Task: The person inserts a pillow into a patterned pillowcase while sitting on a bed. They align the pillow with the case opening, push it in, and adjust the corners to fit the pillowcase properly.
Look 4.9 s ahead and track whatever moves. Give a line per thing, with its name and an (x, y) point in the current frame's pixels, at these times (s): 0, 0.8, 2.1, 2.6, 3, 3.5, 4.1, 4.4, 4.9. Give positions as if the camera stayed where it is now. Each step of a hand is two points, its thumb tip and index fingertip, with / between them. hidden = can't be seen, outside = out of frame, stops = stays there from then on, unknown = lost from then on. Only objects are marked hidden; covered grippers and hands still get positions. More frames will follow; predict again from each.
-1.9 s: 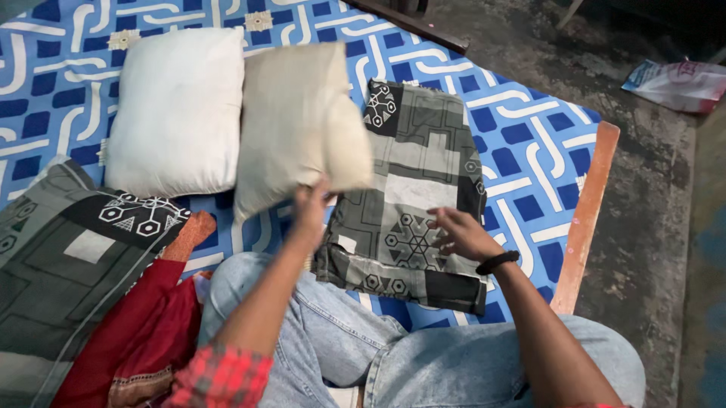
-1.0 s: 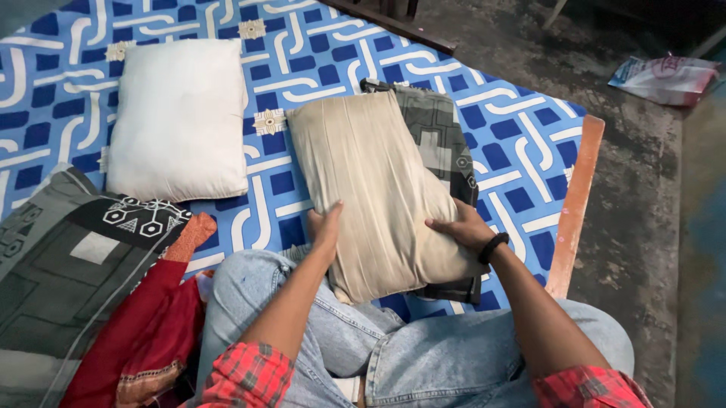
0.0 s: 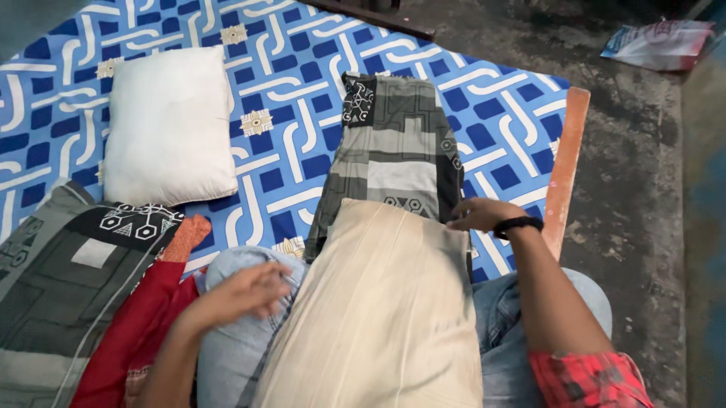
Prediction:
beige pillow: (380, 312) (376, 336) (385, 327) (378, 338) (379, 340) (385, 337) (380, 337) (382, 336) (398, 329)
grey and black patterned pillowcase: (395, 159) (395, 159) (395, 159) (388, 161) (388, 159) (390, 156) (384, 157) (391, 150) (391, 143)
left hand: (283, 289)/(290, 277) (328, 277)/(323, 273) (336, 221)/(322, 215) (344, 222)/(336, 202) (324, 198)/(318, 199) (332, 204)/(326, 206) (337, 202)/(326, 209) (334, 205)/(326, 212) (335, 212)/(331, 214)
right hand: (447, 228)/(454, 216) (405, 250)/(414, 224) (391, 259)/(407, 248) (392, 260)/(399, 239) (390, 257)/(400, 233) (390, 236)/(403, 219) (373, 234)/(374, 220) (423, 223)/(430, 216) (444, 226)/(444, 219)

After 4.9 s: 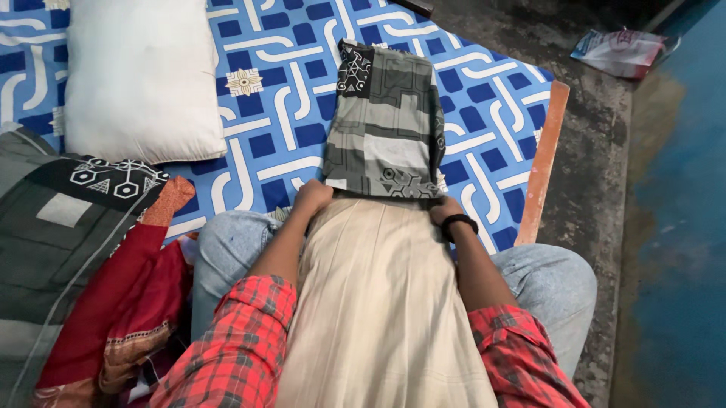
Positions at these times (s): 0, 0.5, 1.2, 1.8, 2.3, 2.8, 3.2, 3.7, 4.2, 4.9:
beige pillow: (382, 308) (384, 285) (377, 285) (371, 287) (374, 291) (372, 286) stops
grey and black patterned pillowcase: (387, 125) (390, 112) (388, 112) (388, 117) (385, 119) (386, 117) (386, 118) (385, 115) (388, 110) (390, 112)
left hand: (325, 189)/(320, 191) (335, 176)/(343, 182) (304, 164)/(301, 170) (303, 160)/(301, 162) (314, 166)/(311, 174) (306, 157)/(309, 162) (309, 161)/(311, 169) (316, 153)/(319, 163) (319, 152)/(332, 162) (323, 157)/(335, 163)
right hand: (432, 211)/(432, 205) (437, 183)/(434, 177) (449, 168)/(453, 164) (438, 172)/(436, 186) (434, 174)/(428, 176) (457, 162)/(439, 159) (442, 166)/(426, 173) (460, 184)/(459, 182) (462, 181)/(455, 194) (440, 173)/(440, 162)

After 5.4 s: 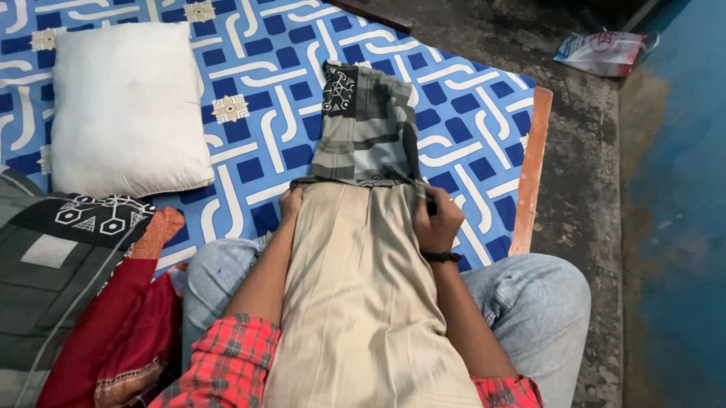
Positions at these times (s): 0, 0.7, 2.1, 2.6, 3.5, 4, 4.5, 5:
beige pillow: (361, 300) (365, 301) (356, 296) (356, 290) (367, 275) stops
left hand: (303, 179)/(305, 187) (301, 179)/(304, 181) (276, 179)/(278, 189) (288, 182)/(288, 181) (271, 187)/(267, 184) (299, 192)/(291, 197) (295, 191)/(294, 199) (288, 199)/(299, 190)
right hand: (422, 193)/(424, 188) (440, 187)/(431, 198) (418, 193)/(412, 184) (421, 192)/(426, 175) (424, 179)/(420, 167) (423, 185)/(419, 180) (437, 182)/(431, 194) (429, 189)/(422, 179)

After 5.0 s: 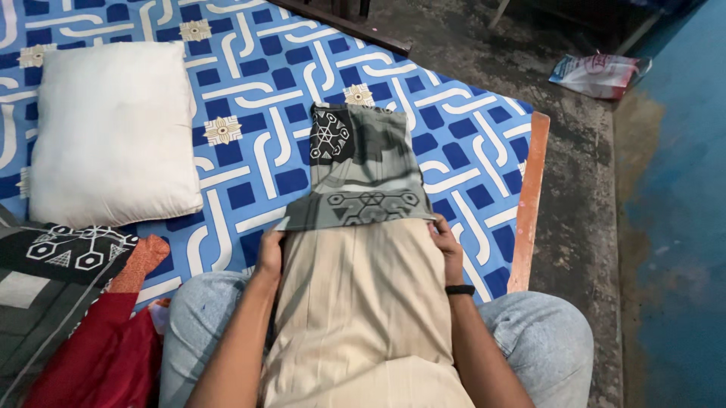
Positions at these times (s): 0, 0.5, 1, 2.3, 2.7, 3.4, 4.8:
left hand: (282, 227)/(294, 217) (277, 228)/(291, 223) (279, 225)/(290, 218) (287, 224)/(285, 230) (284, 231)/(288, 225) (276, 227)/(287, 220) (291, 221)/(301, 220)
right hand: (429, 224)/(422, 213) (428, 239)/(419, 223) (426, 231)/(430, 227) (437, 222)/(429, 221) (439, 223)/(429, 220) (432, 225)/(430, 231) (427, 222)/(424, 229)

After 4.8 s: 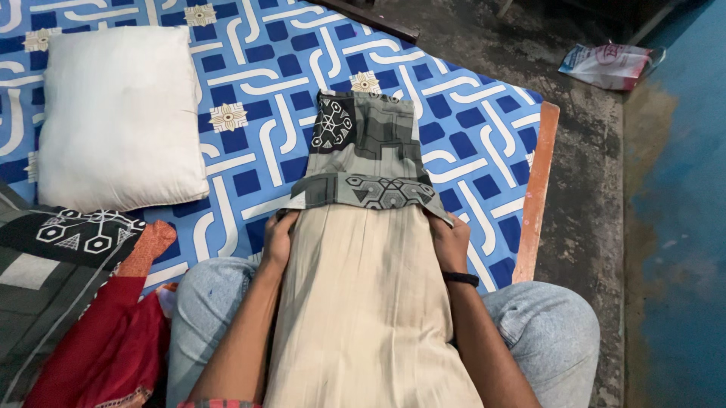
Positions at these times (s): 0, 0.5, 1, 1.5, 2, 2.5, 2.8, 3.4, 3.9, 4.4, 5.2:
beige pillow: (365, 300) (364, 301) (365, 300) (365, 311) (365, 313) (369, 317) (371, 318) (351, 312) (351, 310) stops
grey and black patterned pillowcase: (365, 154) (363, 155) (365, 154) (366, 163) (372, 155) (385, 163) (386, 165) (355, 164) (365, 172) (361, 170) (354, 170)
left hand: (294, 210)/(304, 208) (300, 216)/(303, 210) (298, 216)/(302, 211) (307, 228)/(292, 232) (383, 208)/(385, 184) (419, 211)/(411, 212) (387, 223)/(388, 211) (283, 221)/(286, 214) (309, 219)/(310, 211) (307, 230)/(299, 212) (301, 229)/(285, 226)
right hand: (431, 213)/(428, 219) (435, 215)/(425, 220) (426, 220)/(437, 230) (419, 228)/(430, 229) (421, 221)/(420, 217) (413, 228)/(436, 223) (414, 226)/(421, 220) (392, 230)/(398, 218) (320, 240)/(320, 230) (336, 235)/(329, 227) (401, 237)/(423, 230)

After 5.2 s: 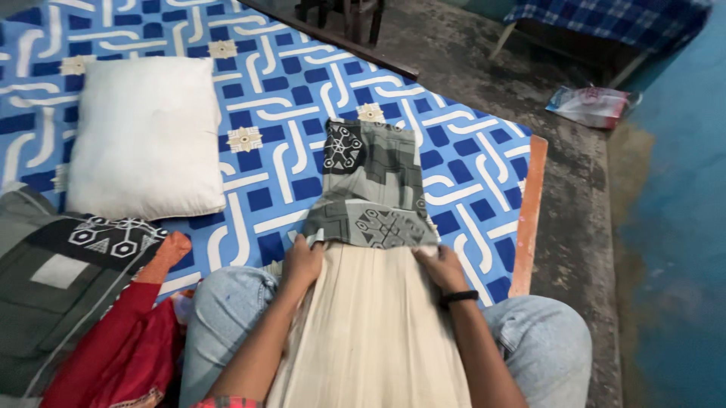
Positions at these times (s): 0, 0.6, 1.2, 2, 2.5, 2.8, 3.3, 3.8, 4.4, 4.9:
beige pillow: (369, 315) (386, 322) (402, 312) (359, 310) (360, 309) (365, 311) (360, 315) (367, 312) (379, 323) (388, 320)
grey and black patterned pillowcase: (372, 187) (405, 184) (421, 185) (379, 185) (383, 187) (387, 191) (377, 189) (372, 188) (400, 190) (410, 192)
left hand: (321, 239)/(307, 236) (431, 229)/(438, 204) (433, 239)/(435, 228) (311, 233)/(313, 229) (318, 236)/(321, 223) (311, 245)/(319, 230) (322, 237)/(316, 227) (320, 243)/(311, 243) (433, 255)/(431, 238) (440, 243)/(439, 234)
right hand: (414, 250)/(435, 245) (424, 232)/(453, 226) (433, 240)/(451, 231) (401, 250)/(415, 236) (328, 255)/(339, 258) (339, 248)/(344, 246) (327, 257)/(329, 253) (410, 271)/(437, 284) (418, 260)/(432, 252) (429, 255)/(453, 241)

